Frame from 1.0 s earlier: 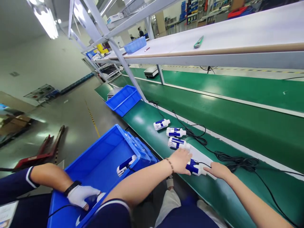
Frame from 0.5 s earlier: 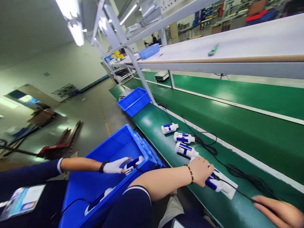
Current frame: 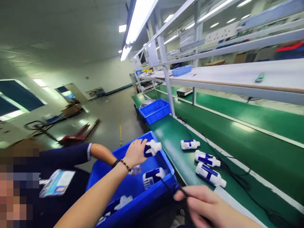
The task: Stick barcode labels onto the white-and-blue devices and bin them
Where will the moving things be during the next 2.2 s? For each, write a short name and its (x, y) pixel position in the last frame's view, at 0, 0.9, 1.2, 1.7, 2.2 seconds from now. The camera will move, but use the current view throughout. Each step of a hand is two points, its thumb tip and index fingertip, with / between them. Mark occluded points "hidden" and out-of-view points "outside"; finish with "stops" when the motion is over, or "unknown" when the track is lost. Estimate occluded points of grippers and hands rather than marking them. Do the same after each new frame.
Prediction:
white-and-blue corded device: (149, 148) (154, 163) (151, 164) (151, 164) hidden
white-and-blue corded device: (209, 175) (209, 175) (212, 174) (211, 182) (218, 154)
left hand: (146, 154)/(148, 140) (166, 153)/(166, 146) (212, 183)/(217, 167) (211, 189)/(212, 175) (217, 162)/(220, 149)
right hand: (192, 199)/(181, 201) (220, 183)/(213, 180) (225, 172)/(223, 166) (221, 171)/(223, 172) (286, 160)/(274, 157)

